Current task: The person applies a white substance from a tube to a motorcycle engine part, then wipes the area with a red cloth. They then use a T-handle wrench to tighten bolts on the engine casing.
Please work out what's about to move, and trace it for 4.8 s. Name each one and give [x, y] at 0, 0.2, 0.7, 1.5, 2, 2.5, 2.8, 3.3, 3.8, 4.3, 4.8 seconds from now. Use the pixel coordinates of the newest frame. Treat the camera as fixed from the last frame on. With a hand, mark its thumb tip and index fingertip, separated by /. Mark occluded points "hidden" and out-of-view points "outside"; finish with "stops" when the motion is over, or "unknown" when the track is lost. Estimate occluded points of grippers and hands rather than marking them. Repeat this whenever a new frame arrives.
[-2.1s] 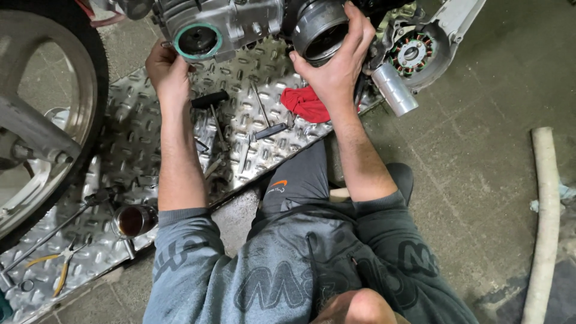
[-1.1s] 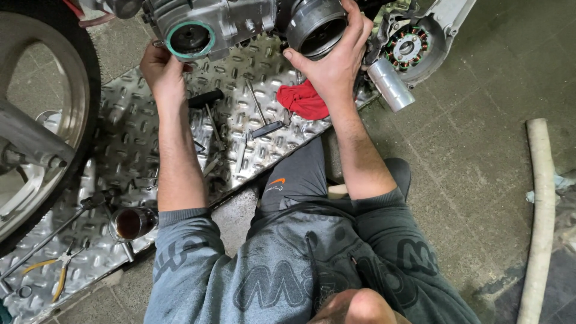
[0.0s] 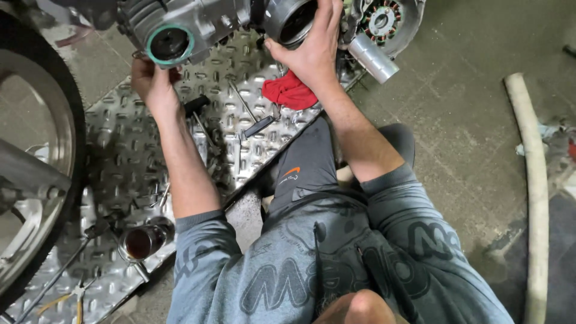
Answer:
T-handle socket wrench with dark grip: [248, 108] [248, 108] [248, 108] [248, 108] [248, 108] [248, 108] [240, 107] [242, 93] [232, 113] [205, 87] [194, 86]
left hand: [159, 50]/[161, 56] [160, 74]/[151, 63] [267, 161]/[265, 151] [294, 180]/[290, 174] [275, 195]/[272, 195] [268, 199]/[246, 172] [267, 196]/[266, 196] [263, 194]/[263, 195] [187, 123]/[208, 112] [165, 88]/[186, 88] [161, 81]/[182, 83]
right hand: [271, 40]/outside [274, 35]/outside [268, 48]/outside [284, 63]/outside [270, 159]/[262, 146] [261, 157]/[255, 147] [245, 142]/[235, 134] [240, 128]/[233, 115] [233, 169]/[225, 147] [197, 137]/[196, 120] [186, 153]/[184, 141]

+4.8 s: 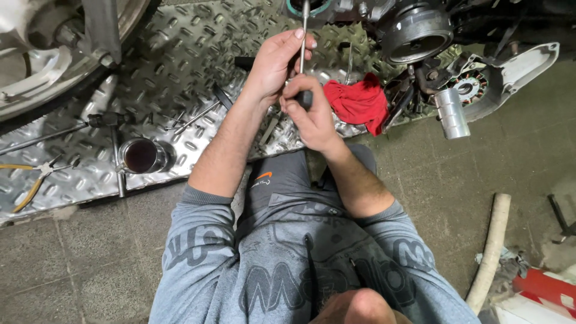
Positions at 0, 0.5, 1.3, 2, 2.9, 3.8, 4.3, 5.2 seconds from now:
T-handle socket wrench with dark grip: [302, 54] [312, 58] [303, 81] [314, 70] [313, 59] hidden hidden hidden
T-handle socket wrench with dark grip: [203, 113] [203, 113] [203, 113] [203, 113] [212, 92] [311, 69] [305, 59] [306, 54]
left hand: [299, 32]/[311, 46] [305, 37]/[316, 48] [295, 62]/[306, 68] [261, 189]/[272, 180] [205, 96]/[205, 93] [306, 75]/[313, 50] [296, 62]/[307, 33] [302, 52]/[311, 29]
right hand: [294, 105]/[296, 94] [320, 104]/[319, 102] [332, 118]/[326, 114] [305, 102]/[312, 94] [285, 117]/[283, 103] [331, 88]/[323, 101] [330, 73]/[311, 92] [320, 78]/[316, 90]

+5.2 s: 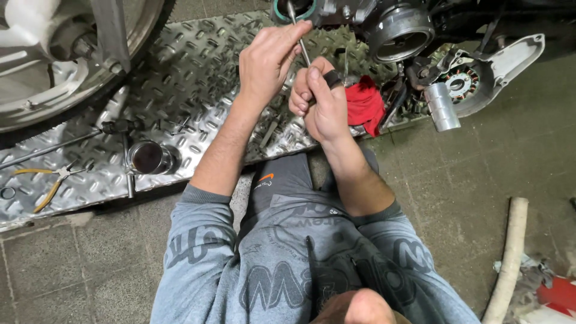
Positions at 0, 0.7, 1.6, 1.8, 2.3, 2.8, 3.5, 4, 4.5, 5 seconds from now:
left hand: [300, 48]/[307, 25] [297, 45]/[302, 12] [309, 40]/[314, 10] [307, 40]/[317, 28] [310, 48]/[317, 33] [317, 57]/[318, 52] [318, 49]/[314, 46] [316, 46]/[313, 44] [312, 43]/[314, 42] [313, 41]/[313, 40]
right hand: [316, 69]/[314, 82] [293, 85]/[302, 92] [289, 97]/[295, 74] [283, 94]/[304, 50] [292, 110]/[293, 94] [294, 125]/[313, 72] [298, 125]/[311, 93] [297, 122]/[325, 67] [282, 141]/[294, 99] [290, 130]/[320, 73]

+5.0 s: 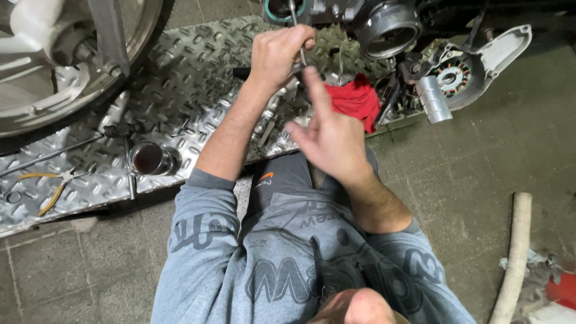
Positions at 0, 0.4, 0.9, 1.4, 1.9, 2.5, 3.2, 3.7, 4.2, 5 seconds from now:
T-handle socket wrench with dark grip: [300, 49] [299, 52] [300, 110] [303, 105] [312, 83] [302, 62] [299, 58] [300, 54] stops
left hand: [308, 41]/[308, 40] [310, 42]/[305, 41] [306, 105]/[306, 98] [281, 104]/[282, 103] [311, 86]/[315, 63] [309, 57]/[305, 51] [313, 68]/[318, 56] [310, 69]/[308, 64] [317, 68]/[307, 62] [314, 63]/[305, 59]
right hand: [288, 126]/[315, 69] [291, 128]/[301, 78] [304, 139]/[300, 120] [328, 107]/[324, 99] [330, 113]/[331, 96] [314, 96]/[317, 81] [311, 96]/[322, 86] [298, 130]/[303, 105] [300, 123]/[334, 73] [290, 141]/[298, 99]

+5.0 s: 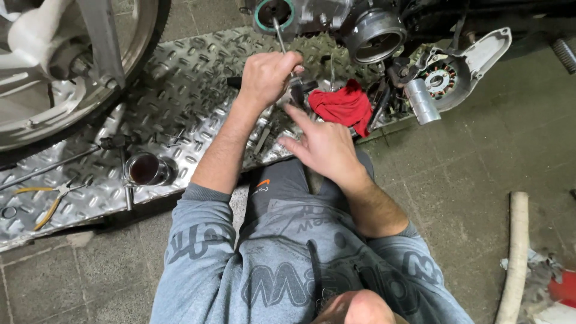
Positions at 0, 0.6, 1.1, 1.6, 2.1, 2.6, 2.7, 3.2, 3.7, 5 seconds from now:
T-handle socket wrench with dark grip: [287, 59] [286, 63] [282, 63] [282, 65] [289, 77] [298, 105] [298, 105] [300, 86] [288, 61] [285, 53]
left hand: [303, 67]/[294, 63] [298, 65]/[292, 62] [298, 60]/[288, 58] [294, 56]/[286, 55] [297, 76]/[292, 71] [285, 101]/[289, 96] [285, 104]/[287, 99] [304, 91]/[309, 80] [295, 62]/[293, 54] [293, 69]/[295, 64]
right hand: [282, 143]/[288, 102] [275, 146]/[281, 95] [289, 129]/[310, 79] [281, 140]/[287, 119] [292, 123]/[288, 102] [316, 121]/[312, 108] [318, 117]/[315, 106] [313, 123]/[319, 106] [304, 93]/[308, 78] [286, 115]/[278, 94]

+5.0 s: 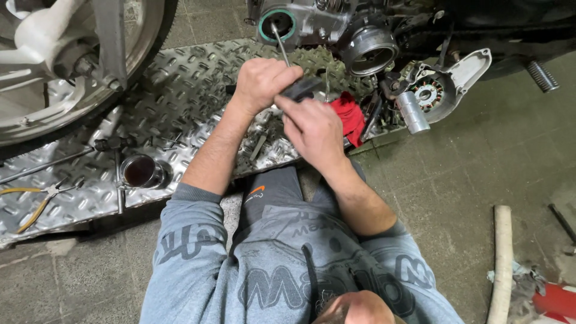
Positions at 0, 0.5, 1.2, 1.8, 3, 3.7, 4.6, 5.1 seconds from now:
T-handle socket wrench with dark grip: [286, 60] [286, 59] [286, 60] [286, 66] [282, 69] [277, 76] [301, 121] [289, 128]
left hand: [293, 76]/[295, 72] [295, 67]/[292, 66] [294, 66]/[292, 62] [295, 68]/[290, 62] [287, 56]/[284, 55] [284, 57]/[281, 54] [282, 121]/[275, 117] [265, 122]/[270, 115]
right hand: [285, 118]/[279, 98] [281, 132]/[286, 89] [294, 119]/[315, 75] [290, 127]/[306, 104] [287, 128]/[305, 82] [281, 141]/[282, 122] [326, 121]/[317, 118] [299, 144]/[300, 128]

